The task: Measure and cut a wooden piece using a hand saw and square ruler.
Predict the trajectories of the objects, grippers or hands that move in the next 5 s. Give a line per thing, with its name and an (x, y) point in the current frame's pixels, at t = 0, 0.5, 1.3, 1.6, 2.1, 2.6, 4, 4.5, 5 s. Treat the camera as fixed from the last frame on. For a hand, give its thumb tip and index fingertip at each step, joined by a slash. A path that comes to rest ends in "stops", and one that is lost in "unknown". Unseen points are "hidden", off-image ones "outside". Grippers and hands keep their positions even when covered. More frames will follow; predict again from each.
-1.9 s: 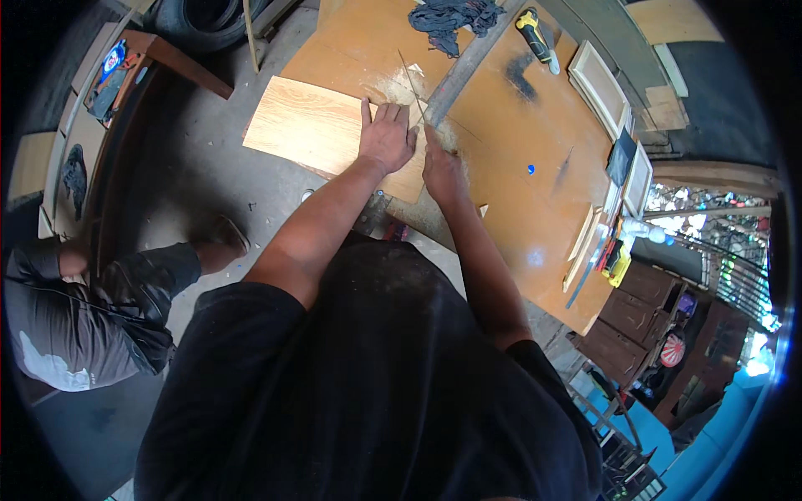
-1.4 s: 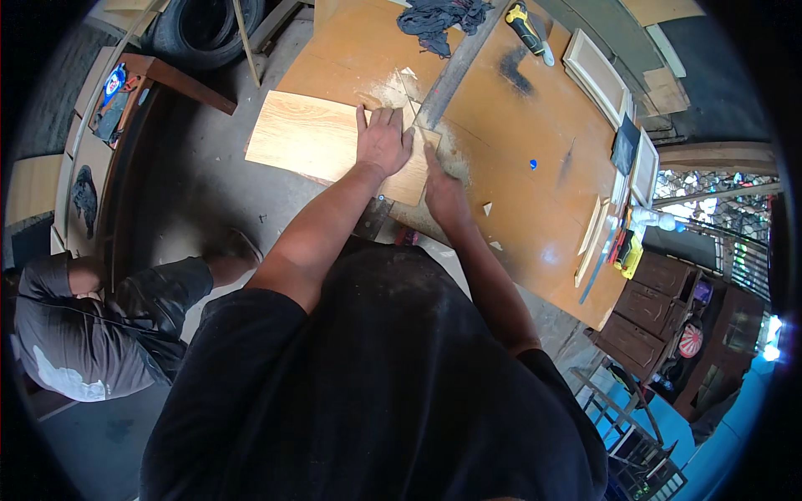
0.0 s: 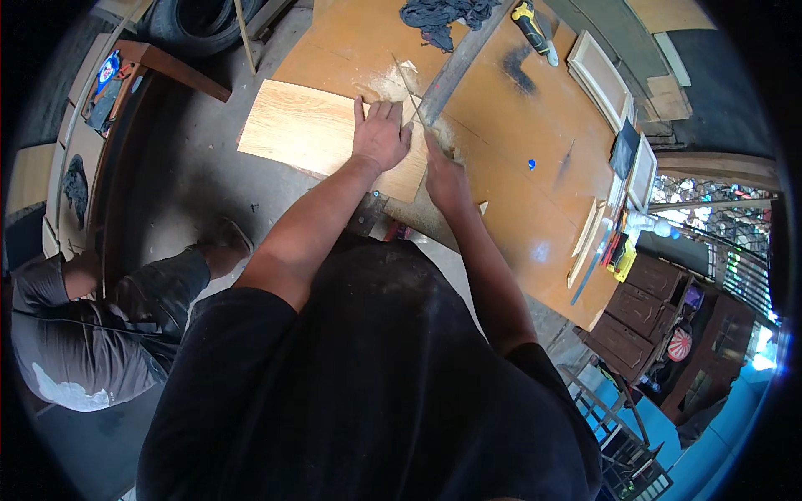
thin hand saw with dark handle: (417, 110) (416, 110) (431, 168) (409, 123) (409, 127) (415, 133) (543, 53) (553, 56) (527, 83)
narrow pale wooden strip: (406, 110) (406, 110) (391, 107) (387, 106) (389, 107) (394, 107) (436, 131) (405, 152) (421, 126)
left hand: (407, 125)/(396, 103) (406, 125)/(395, 102) (396, 123)/(383, 100) (391, 124)/(379, 100) (392, 125)/(379, 102) (394, 124)/(383, 101) (463, 129)/(454, 72) (413, 91)/(471, 104) (453, 120)/(444, 76)
right hand: (435, 171)/(432, 143) (434, 166)/(430, 136) (436, 211)/(435, 174) (419, 180)/(415, 144) (417, 185)/(415, 150) (422, 189)/(420, 158) (471, 118)/(506, 106) (494, 114)/(500, 108) (482, 135)/(487, 128)

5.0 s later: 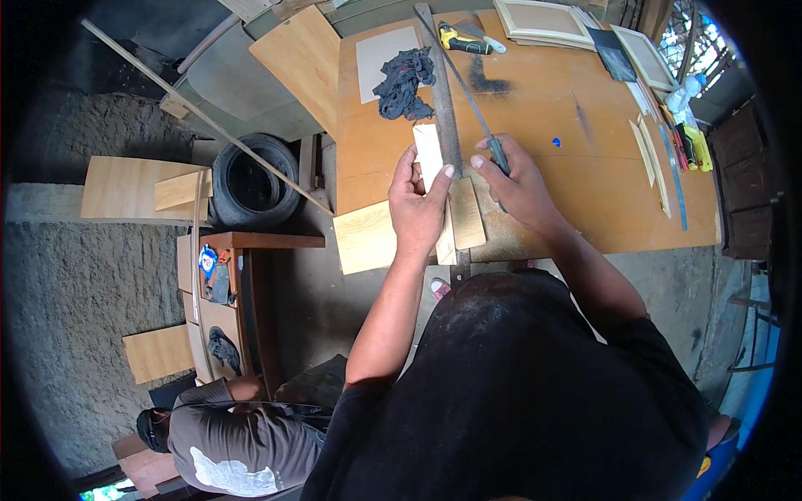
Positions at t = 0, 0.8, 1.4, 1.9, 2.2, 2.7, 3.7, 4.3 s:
thin hand saw with dark handle: (471, 100) (484, 193) (474, 207) (483, 210) (482, 210) (477, 210) (476, 205) (451, 184)
left hand: (449, 169)/(424, 144) (434, 185)/(416, 177) (446, 192)/(424, 184) stops
right hand: (475, 162)/(480, 153) (516, 234)/(508, 202) (510, 246)/(496, 219) (517, 247)/(504, 222) (517, 248)/(503, 224) (510, 242)/(496, 221) (507, 234)/(493, 213) (483, 213)/(476, 191)

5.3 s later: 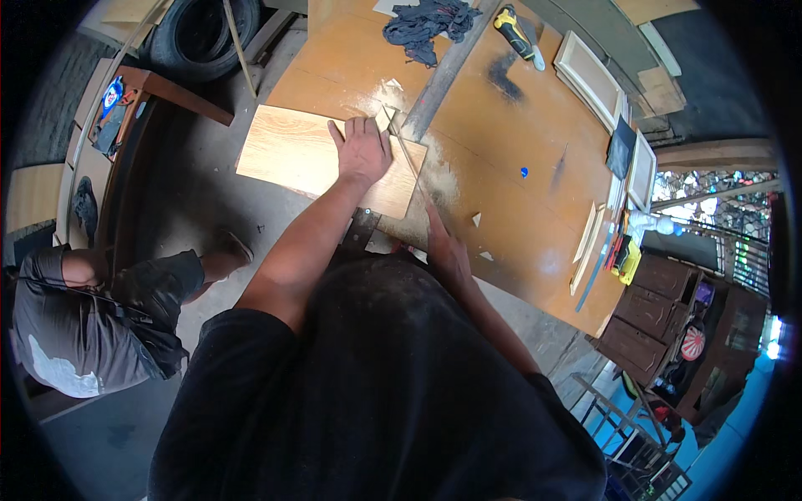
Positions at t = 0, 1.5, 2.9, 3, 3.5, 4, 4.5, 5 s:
thin hand saw with dark handle: (417, 179) (419, 174) (424, 184) (414, 154) (404, 150) (397, 132) (399, 130) (397, 143)
right hand: (432, 221)/(431, 191) (434, 218)/(434, 188) (437, 237)/(439, 209) (429, 215)/(429, 188) (415, 199)/(413, 165) (407, 194)/(409, 156) (411, 191)/(410, 151) (410, 203)/(409, 163)

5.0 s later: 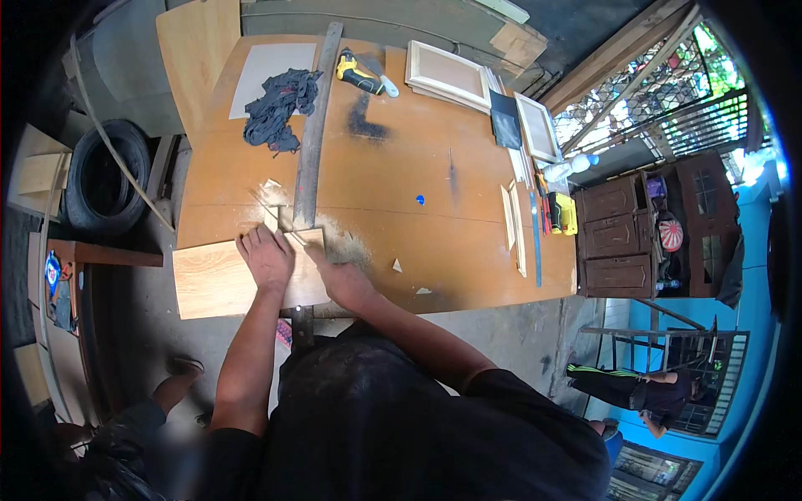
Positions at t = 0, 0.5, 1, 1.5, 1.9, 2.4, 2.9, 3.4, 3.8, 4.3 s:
thin hand saw with dark handle: (296, 235) (304, 233) (336, 266) (346, 246) (332, 253) (321, 242) (322, 239) (352, 251) (332, 235) (313, 229)
narrow pale wooden strip: (271, 222) (276, 217) (282, 220) (283, 220) (282, 222) (279, 220) (278, 217) (309, 219) (292, 214) (288, 220)
left hand: (278, 234)/(264, 228) (282, 228)/(266, 221) (289, 233)/(272, 224) (291, 232)/(271, 226) (290, 235)/(268, 227) (290, 230)/(272, 224) (290, 230)/(273, 224) (315, 232)/(296, 218) (301, 228)/(283, 220) (295, 235)/(278, 224)
right hand: (333, 280)/(315, 247) (335, 272)/(323, 247) (374, 305)/(364, 284) (381, 292)/(374, 270) (372, 287)/(360, 266) (359, 279)/(348, 259) (358, 275)/(346, 254) (384, 290)/(374, 269) (370, 275)/(359, 251) (350, 265)/(335, 241)

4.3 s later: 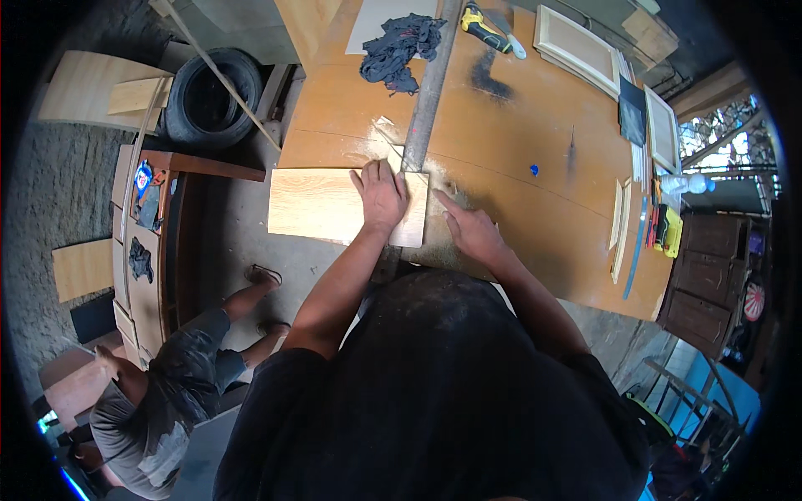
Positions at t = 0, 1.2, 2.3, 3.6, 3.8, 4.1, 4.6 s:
thin hand saw with dark handle: (419, 173) (404, 170) (417, 187) (403, 172) (424, 202) (402, 172) (412, 183)
right hand: (448, 217)/(438, 189) (441, 212)/(429, 185) (456, 225)/(445, 200) (441, 209)/(432, 184) (458, 233)/(450, 206) (440, 210)/(431, 185) (448, 224)/(438, 197)

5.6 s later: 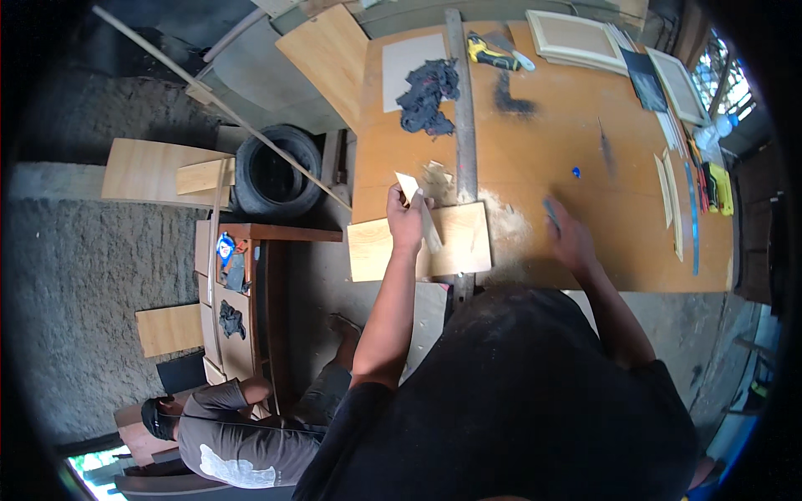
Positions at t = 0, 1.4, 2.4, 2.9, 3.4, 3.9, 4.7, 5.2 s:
thin hand saw with dark handle: (546, 200) (505, 267) stops
narrow pale wooden strip: (421, 213) (439, 197) (431, 206) (432, 198) (446, 172) (443, 176) (458, 200) (441, 236)
left hand: (419, 191)/(412, 184) (367, 146)/(399, 135) (370, 157)/(380, 124) (362, 151)/(369, 123) (386, 158)/(367, 136) (382, 161)/(366, 145) (411, 205)/(393, 185) (450, 244)/(445, 223)
right hand: (549, 222)/(549, 197) (475, 258)/(470, 260) (482, 253)/(475, 248) (487, 240)/(480, 236) (527, 185)/(500, 199) (527, 183)/(521, 214) (508, 197)/(499, 200) (496, 222)/(494, 212)

